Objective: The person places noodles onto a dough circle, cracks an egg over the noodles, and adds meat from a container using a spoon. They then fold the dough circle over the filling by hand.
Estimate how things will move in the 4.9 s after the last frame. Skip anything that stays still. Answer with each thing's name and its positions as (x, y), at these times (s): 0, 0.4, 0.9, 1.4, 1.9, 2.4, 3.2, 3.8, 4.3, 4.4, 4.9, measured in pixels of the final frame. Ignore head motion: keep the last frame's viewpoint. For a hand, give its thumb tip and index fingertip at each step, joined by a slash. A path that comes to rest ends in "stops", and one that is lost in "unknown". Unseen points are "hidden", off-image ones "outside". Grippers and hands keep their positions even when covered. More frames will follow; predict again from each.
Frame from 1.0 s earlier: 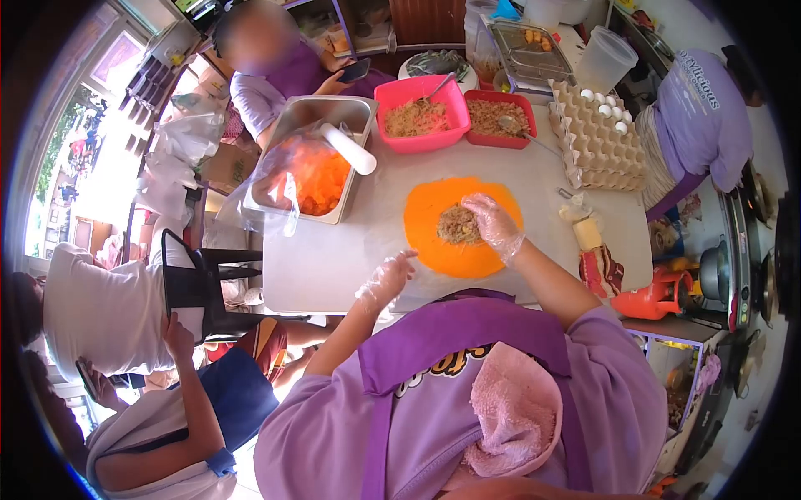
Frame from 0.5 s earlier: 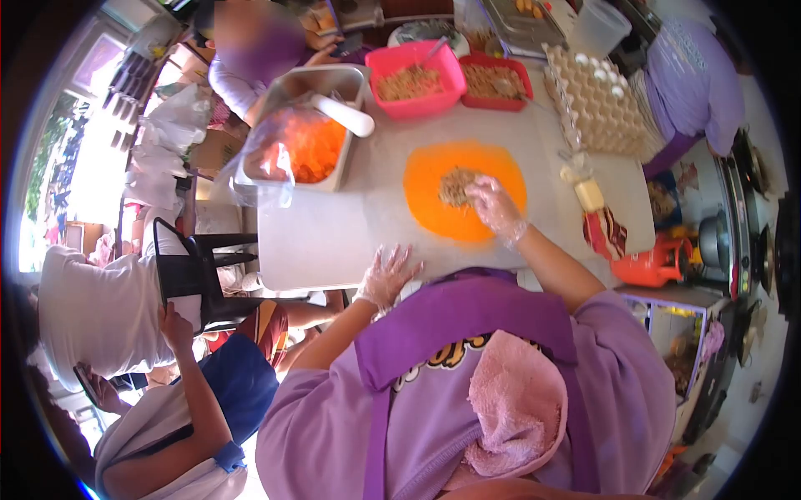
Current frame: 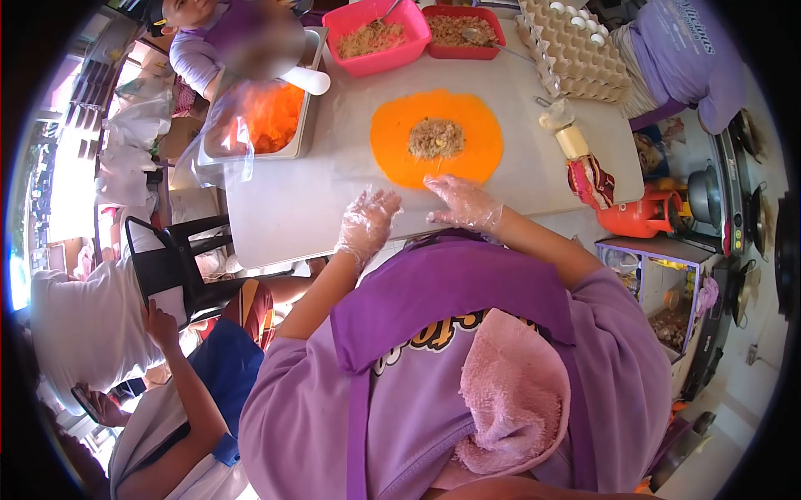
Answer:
orange dough circle with filling: (437, 139) (438, 133) (435, 129) (430, 116) (431, 121) (431, 120) (428, 116) (429, 112) (429, 119) stops
clear plastic sheet: (433, 141) (433, 136) (431, 131) (424, 115) (419, 115) (418, 113) (414, 106) (419, 100) (421, 107) stops
left hand: (385, 217)/(396, 201) (378, 187)/(392, 169) (377, 173)/(389, 157) (392, 156)/(397, 127) (431, 170)/(444, 154) (449, 164)/(452, 136) (449, 133)/(443, 96) (440, 130)/(434, 96) (428, 138)/(415, 104) stops
right hand: (435, 208)/(427, 185) (473, 171)/(463, 157) (467, 169)/(469, 171) (457, 133)/(462, 130) (447, 118)/(451, 113) (446, 106)/(439, 106) (439, 74)/(433, 77) (429, 92)/(421, 73) (436, 118)/(435, 95) stops

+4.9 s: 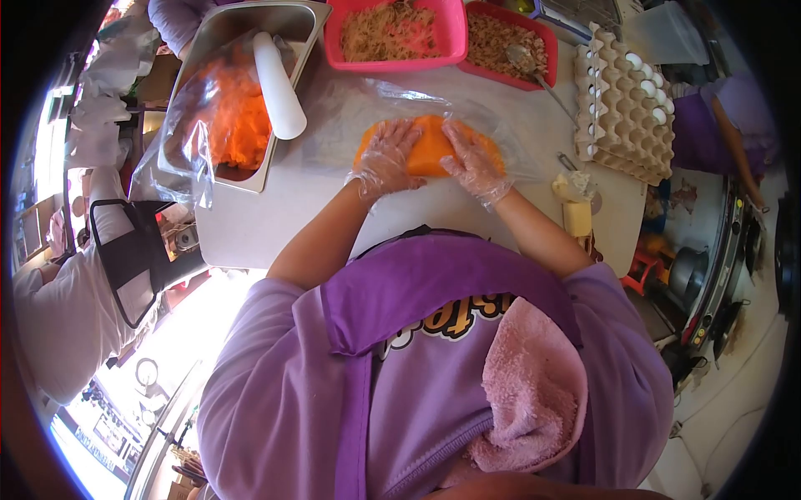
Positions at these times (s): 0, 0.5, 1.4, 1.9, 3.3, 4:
clear plastic sheet: (424, 132) (423, 130) (422, 131) (424, 126) (410, 130) (404, 130)
left hand: (421, 181)/(418, 127) (397, 140)/(400, 117) (433, 151)/(430, 123) (444, 156)/(436, 128) (441, 148)/(435, 125) (437, 144)/(434, 124)
right hand: (441, 162)/(447, 125) (463, 131)/(453, 118) (439, 141)/(448, 110) (458, 90)/(453, 76) (457, 33)/(448, 18) (435, 102)/(428, 94)

